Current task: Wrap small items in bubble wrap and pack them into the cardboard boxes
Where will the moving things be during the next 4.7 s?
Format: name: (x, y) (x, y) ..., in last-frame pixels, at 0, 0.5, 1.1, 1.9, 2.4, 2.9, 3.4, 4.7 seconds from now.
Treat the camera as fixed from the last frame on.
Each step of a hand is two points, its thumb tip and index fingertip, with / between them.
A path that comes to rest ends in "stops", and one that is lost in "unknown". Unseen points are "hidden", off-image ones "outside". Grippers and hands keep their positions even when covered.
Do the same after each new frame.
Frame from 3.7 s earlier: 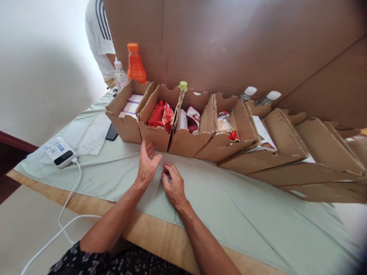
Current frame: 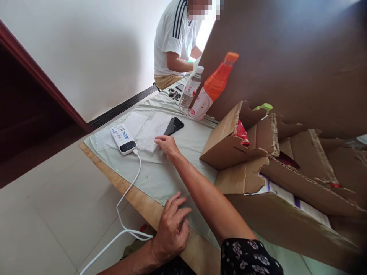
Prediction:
bubble wrap sheet: (156, 131) (225, 265) outside outside outside outside outside (344, 220)
left hand: (182, 219)/(193, 212) (187, 233)/(190, 211) (242, 217)/(233, 188) (240, 257)/(262, 248) (232, 271)/(242, 268) (228, 262)/(234, 259) (211, 236)/(214, 237) (298, 196)/(290, 194)
right hand: (155, 139)/(155, 138) (264, 273)/outside (303, 264)/(303, 247) outside outside outside outside outside

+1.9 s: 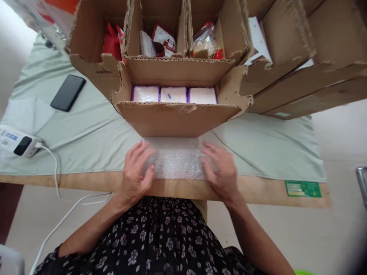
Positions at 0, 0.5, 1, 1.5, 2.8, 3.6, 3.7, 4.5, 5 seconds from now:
cardboard box of white and purple packs: (179, 103) (179, 103) (179, 103) (179, 103) (179, 103) (179, 103) (179, 103) (177, 108) (239, 137)
bubble wrap sheet: (177, 159) (183, 167) (182, 165) (175, 169) (182, 80) (186, 93) (179, 94) (176, 94) (241, 134)
left hand: (151, 163)/(156, 148) (156, 174)/(164, 167) (155, 170)/(162, 165) (141, 162)/(143, 162) (124, 84)/(132, 87) (157, 70)/(144, 92) (163, 80)/(140, 98) (131, 125)/(118, 107) (186, 164)/(166, 129)
right hand: (200, 157)/(194, 148) (222, 175)/(220, 165) (230, 171)/(228, 162) (207, 168)/(210, 167) (247, 82)/(232, 90) (224, 56)/(235, 61) (209, 91)/(219, 95) (230, 120)/(225, 105) (264, 167)/(263, 149)

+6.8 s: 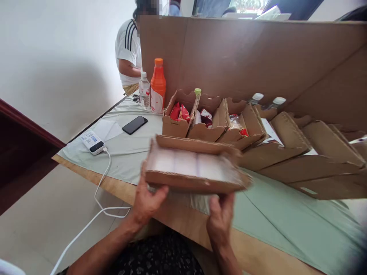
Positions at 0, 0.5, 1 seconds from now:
cardboard box of white and purple packs: (194, 167) (128, 142) (147, 120)
bubble wrap sheet: (193, 164) (126, 140) (147, 116)
left hand: (167, 184)/(151, 162) (136, 178)/(111, 163) (154, 144)/(134, 132)
right hand: (213, 194)/(222, 177) (149, 143)/(154, 131) (155, 160)/(150, 156)

